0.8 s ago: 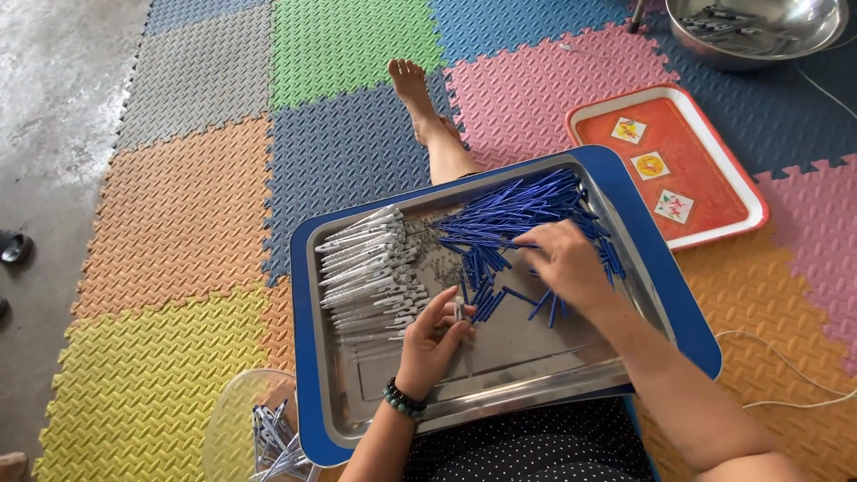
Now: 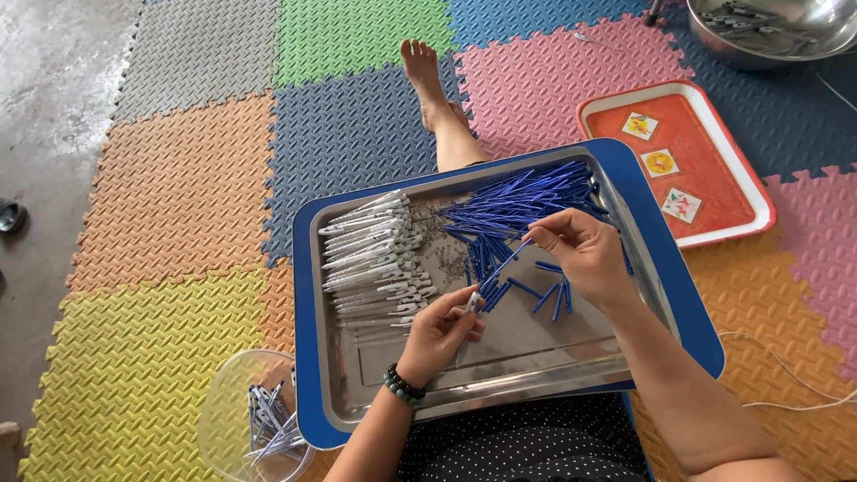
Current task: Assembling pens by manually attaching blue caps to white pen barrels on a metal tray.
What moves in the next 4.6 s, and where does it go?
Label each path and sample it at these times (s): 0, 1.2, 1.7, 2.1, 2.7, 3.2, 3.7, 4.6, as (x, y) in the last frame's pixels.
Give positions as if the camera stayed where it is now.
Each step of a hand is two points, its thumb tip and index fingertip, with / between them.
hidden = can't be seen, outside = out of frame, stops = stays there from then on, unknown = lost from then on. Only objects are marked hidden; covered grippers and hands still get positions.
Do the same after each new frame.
left hand: (473, 318)/(476, 286) (470, 322)/(470, 282) (471, 320)/(475, 296) (468, 316)/(473, 299) (464, 312)/(469, 298) (465, 311)/(470, 301) (338, 321)/(330, 299) (394, 346)/(397, 333)
right hand: (536, 234)/(533, 229) (482, 264)/(484, 240) (481, 264)/(480, 247) (484, 264)/(483, 258) (490, 256)/(489, 260) (489, 260)/(484, 262) (484, 263)/(480, 257) (473, 285)/(463, 274)

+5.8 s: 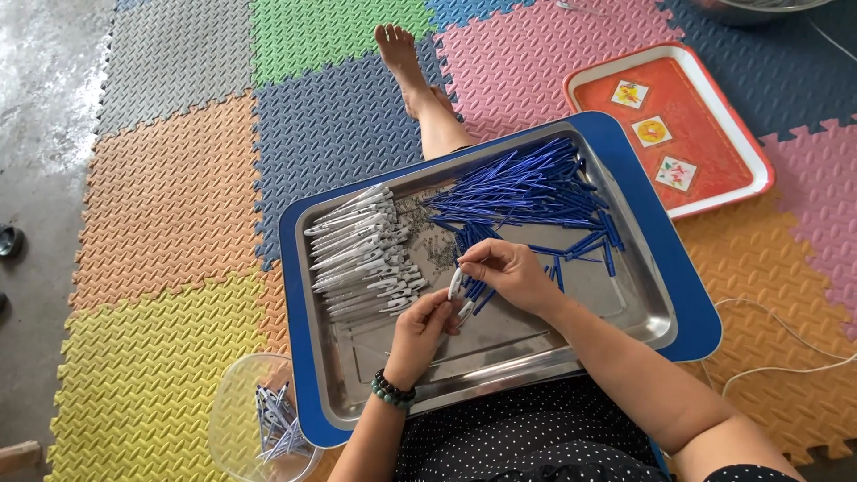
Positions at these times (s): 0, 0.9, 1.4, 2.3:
long blue pen refill: hidden (513, 239) (479, 265) hidden
right hand: (466, 270)/(462, 263) (508, 248)/(506, 238) (489, 262)/(479, 266) (484, 291)/(484, 283)

